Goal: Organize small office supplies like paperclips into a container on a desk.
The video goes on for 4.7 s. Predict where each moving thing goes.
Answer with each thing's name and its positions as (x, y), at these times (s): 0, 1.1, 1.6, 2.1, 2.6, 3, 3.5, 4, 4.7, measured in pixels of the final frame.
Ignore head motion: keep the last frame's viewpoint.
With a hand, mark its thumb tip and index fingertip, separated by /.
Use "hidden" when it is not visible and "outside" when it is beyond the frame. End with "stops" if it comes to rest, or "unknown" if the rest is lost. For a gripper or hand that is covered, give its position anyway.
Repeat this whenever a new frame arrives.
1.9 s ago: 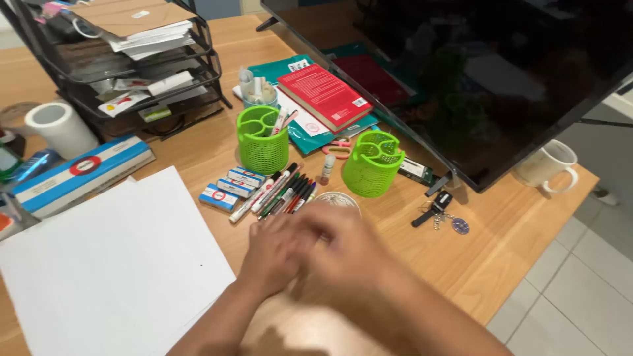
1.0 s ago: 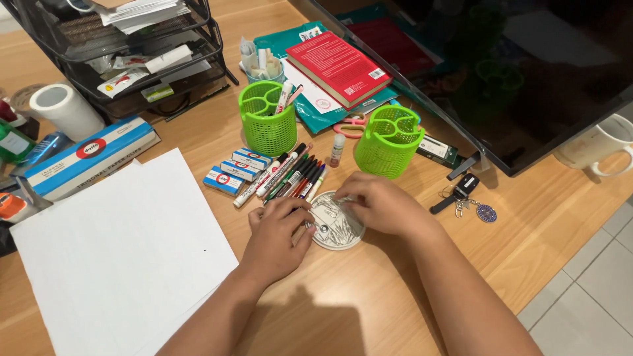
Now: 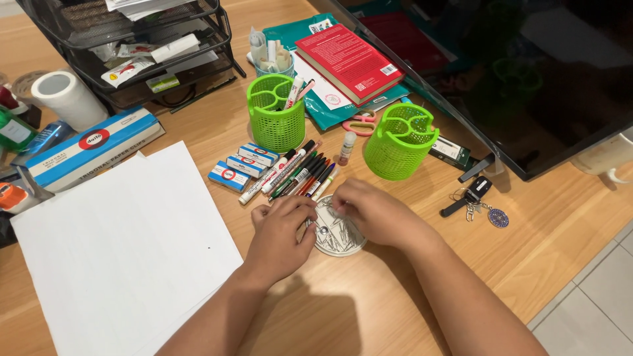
round white divided paperclip tray: (338, 225) (324, 233) stops
left hand: (312, 229)/(315, 225) (301, 218)/(310, 213) (294, 211)/(307, 207) stops
right hand: (338, 211)/(340, 209) (343, 207)/(335, 202) (327, 221)/(324, 213) (358, 188)/(346, 176) (358, 191)/(352, 189) (353, 202)/(344, 197) (335, 220)/(333, 215) (331, 223)/(328, 217) (366, 191)/(362, 185)

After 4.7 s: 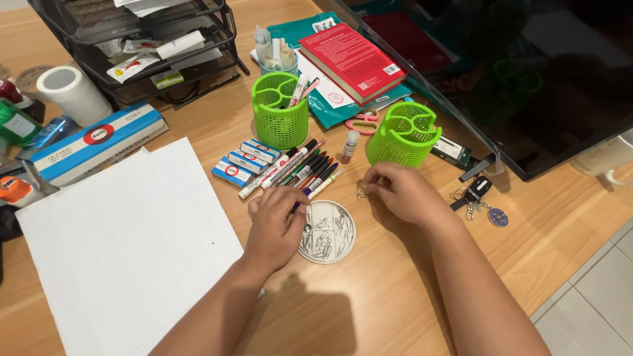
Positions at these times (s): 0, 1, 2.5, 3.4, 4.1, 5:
right hand: (369, 191)/(365, 185) (343, 232)/(339, 218) (369, 195)/(363, 190) (367, 198)/(363, 196) (365, 197)/(361, 196) (363, 192)/(360, 190)

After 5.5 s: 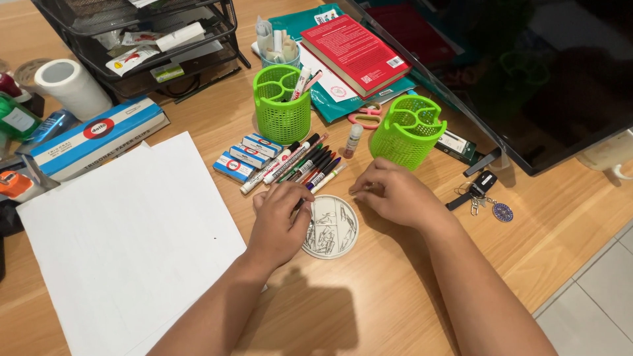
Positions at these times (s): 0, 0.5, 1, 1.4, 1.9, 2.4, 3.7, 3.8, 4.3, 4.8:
right hand: (359, 196)/(355, 190) (345, 218)/(337, 210) (331, 227)/(330, 223) (370, 189)/(367, 185) (359, 188)/(358, 184) (345, 225)/(339, 212) (366, 188)/(366, 185) (376, 182)/(374, 177) (362, 188)/(357, 183) (339, 229)/(333, 220)

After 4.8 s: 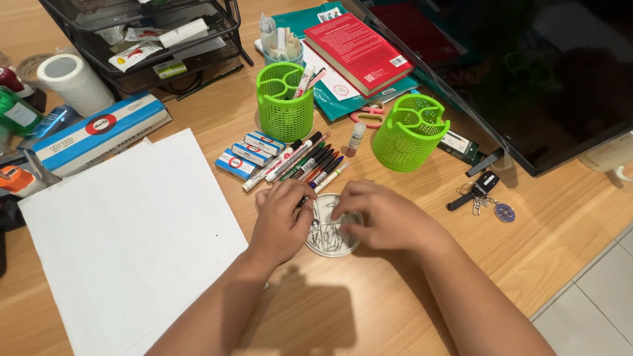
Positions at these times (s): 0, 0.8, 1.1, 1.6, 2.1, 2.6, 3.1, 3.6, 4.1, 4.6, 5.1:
right hand: (341, 228)/(335, 219) (349, 218)/(348, 215) (375, 187)/(370, 186) (373, 191)/(365, 188) (376, 193)/(368, 188) (362, 190)/(356, 184) (381, 200)/(379, 190) (356, 209)/(352, 202) (339, 242)/(340, 236) (380, 198)/(376, 191) (370, 190)/(369, 186)

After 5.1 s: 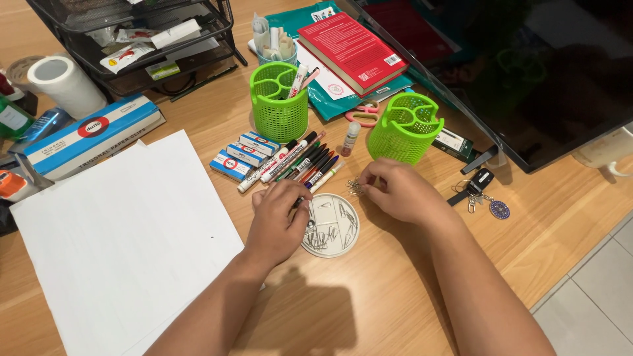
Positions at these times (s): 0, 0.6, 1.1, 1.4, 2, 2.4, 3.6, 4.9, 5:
right hand: (365, 190)/(364, 185) (345, 210)/(341, 203) (332, 240)/(331, 234) (330, 236)/(330, 232) (381, 186)/(371, 181) (369, 183)/(364, 178) (342, 219)/(341, 208) (364, 186)/(360, 180) (360, 198)/(357, 192)

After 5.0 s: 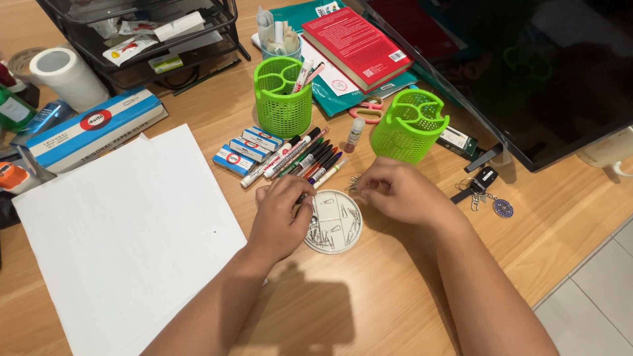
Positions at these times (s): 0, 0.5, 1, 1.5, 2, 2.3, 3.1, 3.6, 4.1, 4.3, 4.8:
bunch of silver paperclips: hidden hidden hidden hidden hidden hidden (371, 177) (386, 178) (361, 180) (361, 183) hidden
right hand: (363, 195)/(360, 189) (350, 222)/(345, 204) (352, 219)/(348, 207) (368, 199)/(369, 192) (348, 213)/(346, 206) (352, 198)/(353, 195) (378, 161)/(379, 155) (384, 163)/(383, 154) (368, 182)/(366, 178) (372, 175)/(366, 172) (333, 210)/(330, 200)

